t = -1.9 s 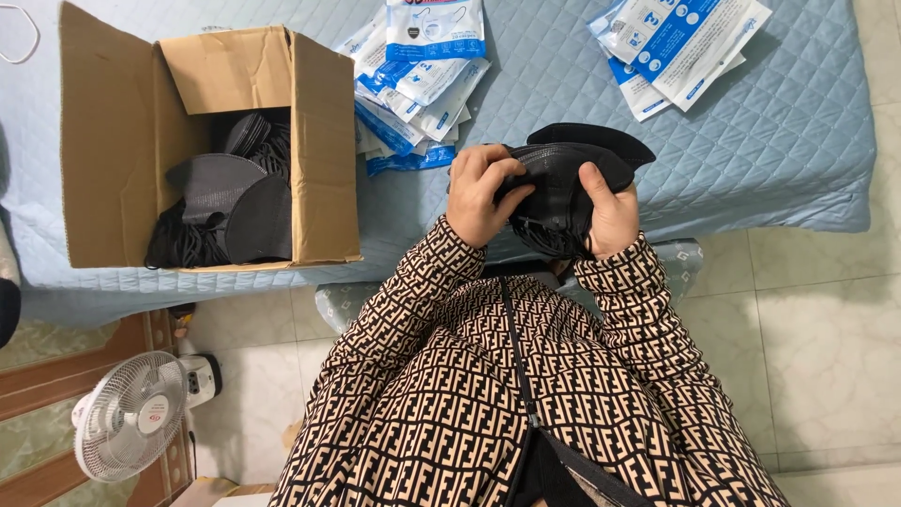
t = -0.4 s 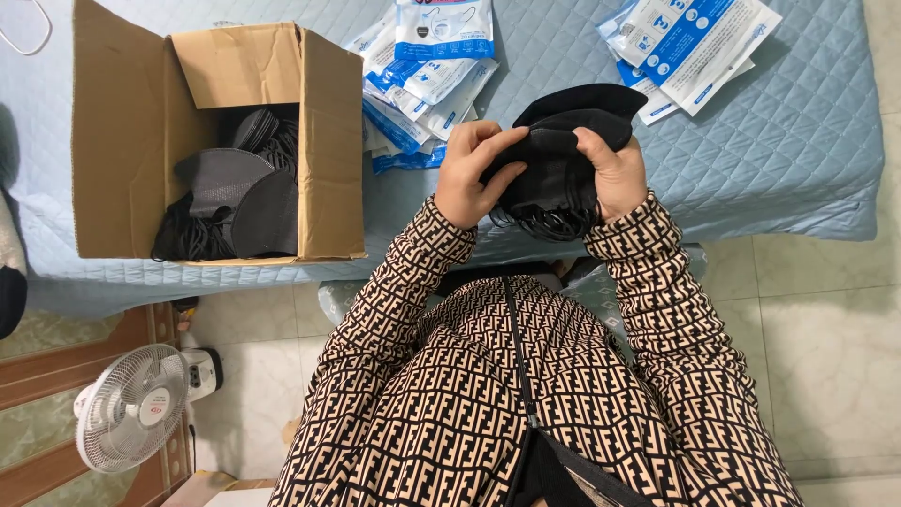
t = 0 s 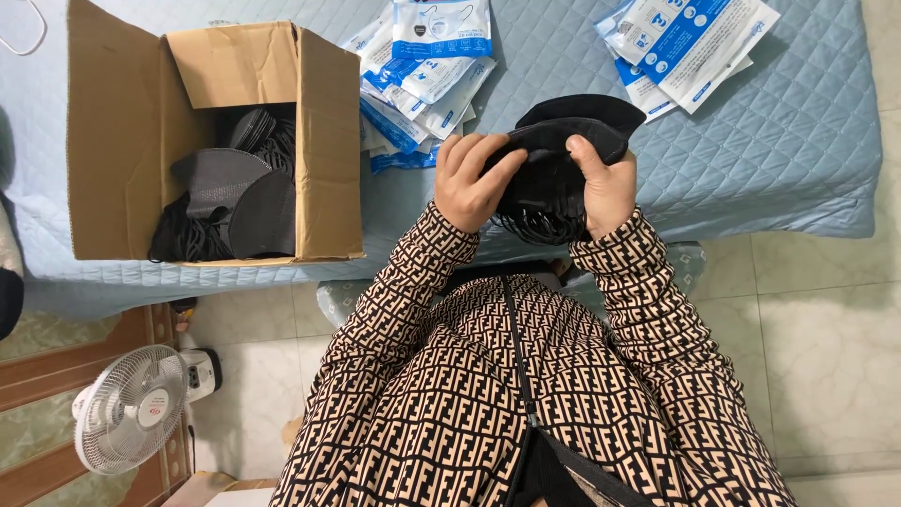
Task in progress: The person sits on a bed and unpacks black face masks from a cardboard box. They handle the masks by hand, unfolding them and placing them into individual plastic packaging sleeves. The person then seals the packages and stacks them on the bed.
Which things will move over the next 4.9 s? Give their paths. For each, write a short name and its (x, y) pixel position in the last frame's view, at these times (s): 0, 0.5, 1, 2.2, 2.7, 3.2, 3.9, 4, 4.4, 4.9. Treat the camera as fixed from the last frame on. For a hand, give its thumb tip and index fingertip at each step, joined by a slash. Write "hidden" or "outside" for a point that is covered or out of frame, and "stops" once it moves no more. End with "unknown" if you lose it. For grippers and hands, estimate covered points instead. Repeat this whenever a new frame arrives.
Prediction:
large stack of black face masks: (558, 158) (621, 150) (588, 159) (604, 160) (574, 173) (570, 176) (587, 164) (609, 158) (611, 160) (582, 170)
small stack of black face masks: hidden (494, 165) (501, 190) (501, 190) hidden hidden hidden (501, 169) (497, 173) (488, 147)
left hand: (516, 162)/(524, 150) (482, 141)/(477, 120) (508, 159)/(509, 126) (487, 145)/(488, 133) (535, 178)/(525, 138) (536, 182)/(528, 148) (510, 167)/(500, 142) (482, 147)/(473, 122) (480, 164)/(472, 136) (525, 174)/(525, 149)
right hand: (563, 138)/(572, 134) (647, 125)/(660, 115) (597, 141)/(608, 133) (628, 142)/(638, 130) (577, 159)/(587, 139) (576, 169)/(583, 142) (596, 152)/(608, 137) (624, 141)/(636, 127) (627, 147)/(641, 127) (588, 162)/(600, 141)

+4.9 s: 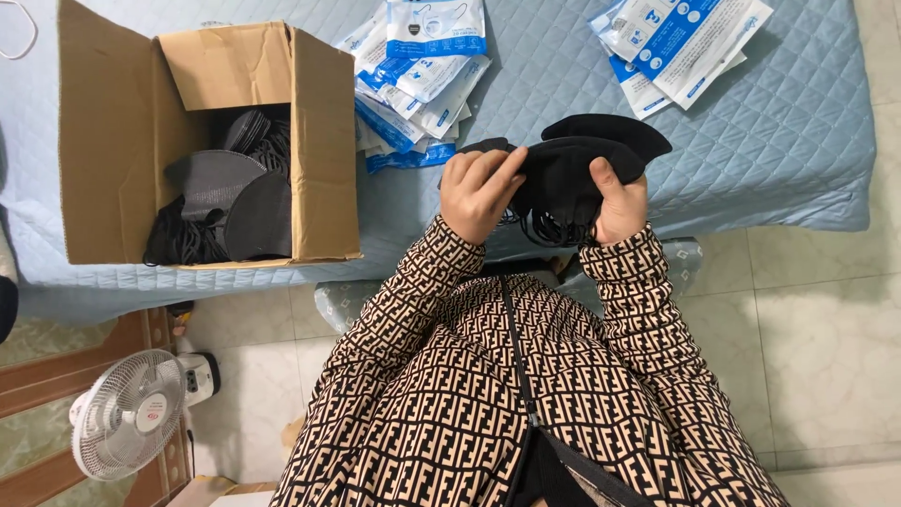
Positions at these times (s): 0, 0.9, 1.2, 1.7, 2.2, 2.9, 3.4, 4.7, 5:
large stack of black face masks: (580, 169) (604, 162) (579, 170) (569, 174) (598, 162) (575, 171) (562, 176) (557, 175) (589, 167)
small stack of black face masks: (486, 146) (496, 171) stops
left hand: (523, 173)/(523, 148) (467, 167)/(450, 136) (527, 175)/(514, 131) (524, 177)/(527, 173) (461, 142)/(455, 134) (526, 174)/(515, 137) (519, 172)/(519, 167) (541, 190)/(542, 151) (491, 153)/(503, 141)
right hand: (586, 160)/(598, 140) (620, 146)/(621, 135) (579, 154)/(585, 142) (570, 162)/(573, 147) (611, 147)/(612, 137) (576, 159)/(581, 144) (567, 164)/(568, 149) (533, 173)/(538, 155) (588, 159)/(595, 148)

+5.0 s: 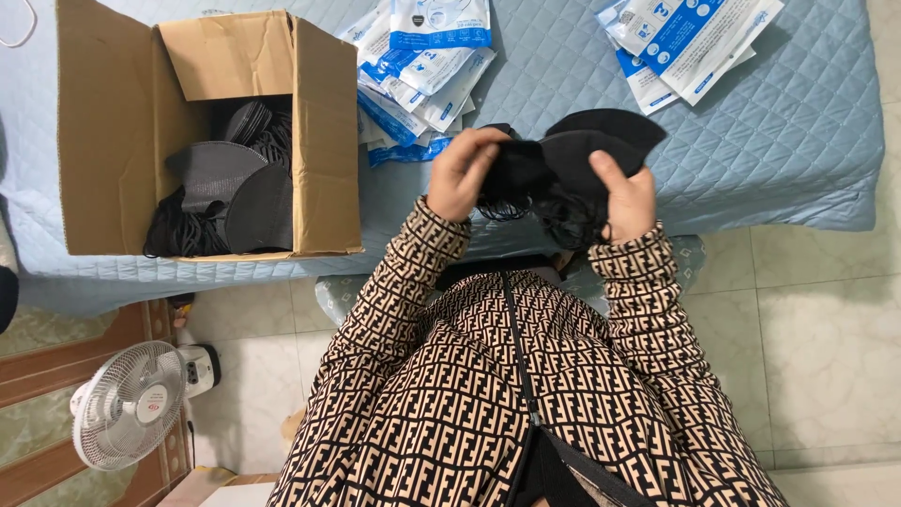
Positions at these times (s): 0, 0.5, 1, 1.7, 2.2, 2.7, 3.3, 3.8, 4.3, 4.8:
large stack of black face masks: (594, 162) (602, 165) (562, 167) (300, 125) (400, 145) (411, 167) stops
small stack of black face masks: (501, 190) (498, 165) (465, 168) (465, 168) (481, 170) (516, 154) (515, 146) (522, 166) (516, 179) (523, 216)
left hand: (495, 146)/(507, 134) (478, 135)/(482, 123) (536, 165)/(511, 108) (286, 150)/(247, 130) (391, 161)/(361, 136) (400, 167)/(349, 140) (508, 161)/(484, 126) (517, 182)/(509, 153) (511, 182)/(505, 150) (478, 214)/(480, 203)
right hand: (594, 153)/(601, 142) (616, 150)/(621, 139) (579, 151)/(577, 144) (550, 151)/(540, 144) (488, 167)/(535, 128) (532, 152)/(546, 134) (529, 163)/(577, 115) (527, 182)/(564, 114) (517, 189)/(525, 160) (544, 186)/(553, 171)

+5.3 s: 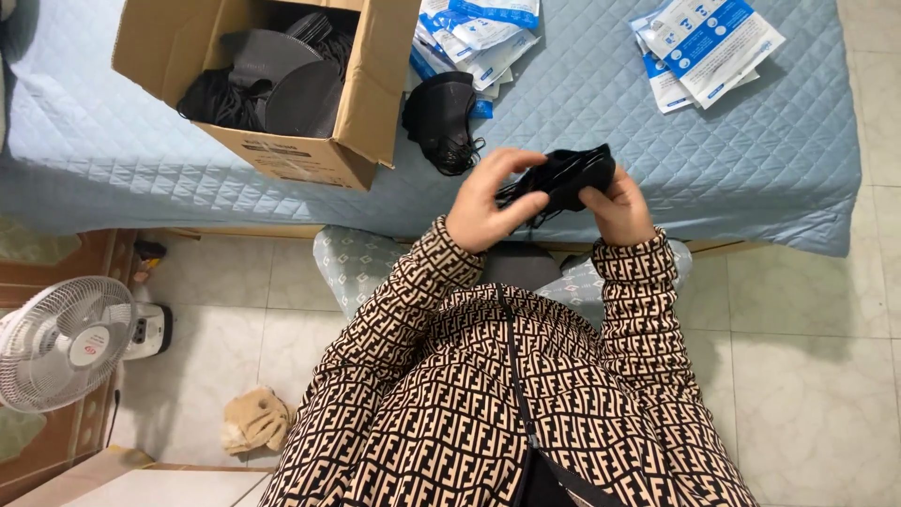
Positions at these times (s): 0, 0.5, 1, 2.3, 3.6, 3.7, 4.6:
small stack of black face masks: (566, 179) (569, 202) (557, 209) (542, 158) (518, 175) stops
left hand: (548, 194)/(546, 154) (513, 192)/(515, 197) (543, 195)/(544, 184) (545, 159)/(527, 130) (512, 183)/(502, 166) (522, 186)/(513, 168) (516, 180)/(514, 170)
right hand: (577, 191)/(588, 173) (594, 202)/(600, 182) (573, 213)/(571, 194) (545, 177)/(543, 160) (572, 173)/(580, 163) (560, 170)/(570, 165) (568, 165)/(568, 152)

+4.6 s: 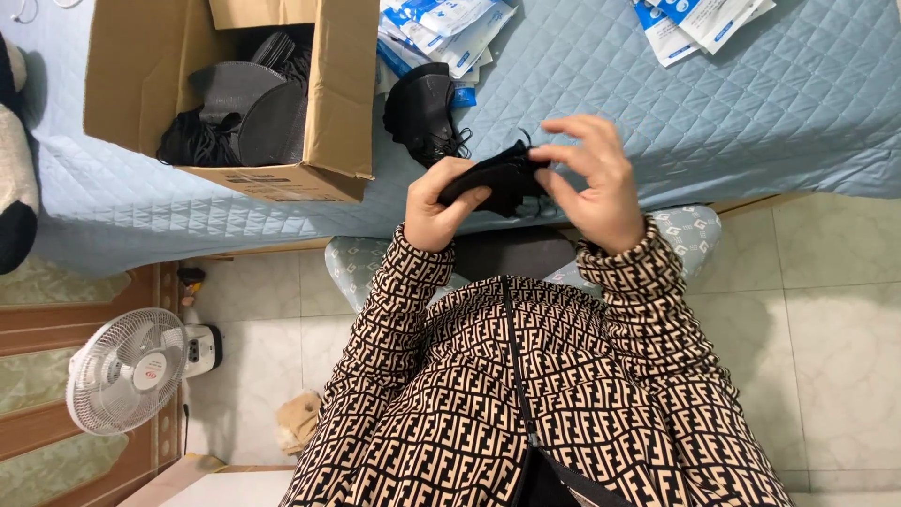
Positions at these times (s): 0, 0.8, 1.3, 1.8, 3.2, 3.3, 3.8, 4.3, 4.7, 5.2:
small stack of black face masks: (496, 179) (484, 178) (503, 204) (473, 188) (489, 210) (485, 207) (473, 173) (494, 191) (481, 186) (502, 181)
left hand: (488, 185)/(483, 175) (467, 181)/(462, 171) (488, 202)/(487, 191) (453, 188)/(449, 182) (470, 205)/(462, 201) (465, 200)/(459, 195) (449, 163)/(444, 163) (488, 194)/(478, 182) (477, 190)/(465, 170) (508, 220)/(442, 132)
right hand: (537, 164)/(533, 151) (550, 184)/(547, 168) (531, 184)/(527, 175) (574, 156)/(568, 155) (536, 194)/(534, 188) (543, 190)/(543, 183) (550, 190)/(547, 162) (490, 228)/(498, 186) (531, 210)/(547, 128) (511, 188)/(514, 160)

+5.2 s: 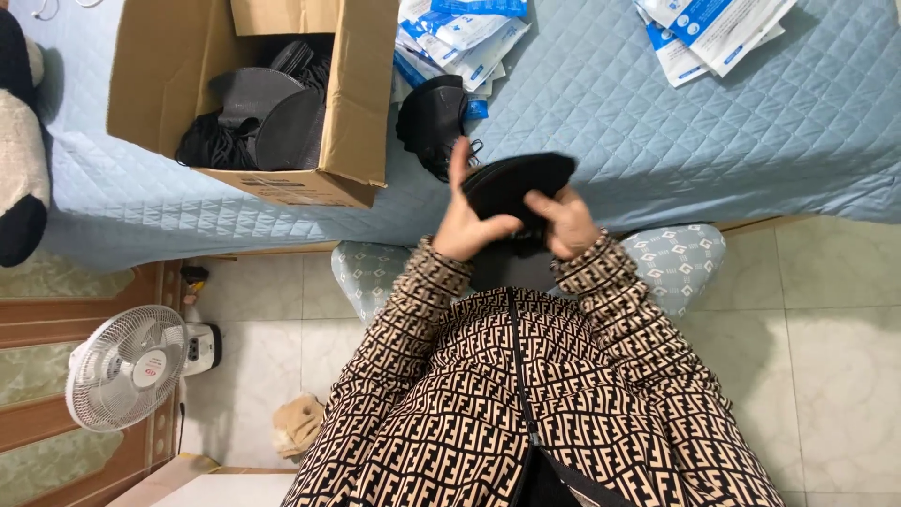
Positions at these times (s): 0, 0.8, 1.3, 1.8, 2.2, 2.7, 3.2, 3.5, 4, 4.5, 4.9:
small stack of black face masks: (515, 187) (472, 155) (468, 156) (467, 157) (466, 157) (462, 160) (450, 165) (460, 174) (461, 179) (467, 180) (481, 174)
blue and white 5D mask pouch: (481, 4) (481, 4) outside outside (525, 47) (606, 109) (577, 148) (560, 174) (573, 170) (574, 168) (582, 164)
left hand: (521, 225)/(460, 137) (471, 152)/(464, 138) (466, 151)/(461, 146) (465, 154)/(461, 146) (464, 152)/(459, 147) (456, 157)/(447, 144) (445, 162)/(436, 150) (462, 165)/(445, 154) (460, 168)/(444, 160) (462, 181)/(450, 162) (475, 187)/(469, 171)
right hand: (524, 195)/(527, 169) (531, 78)/(531, 69) (507, 14)/(513, 14) (583, 6)/outside (593, 59)/(594, 58) (675, 45)/(670, 42) (642, 73)/(660, 52) (530, 205)/(529, 157) (549, 160)/(557, 159) (522, 170)/(540, 157) (519, 172)/(542, 161)

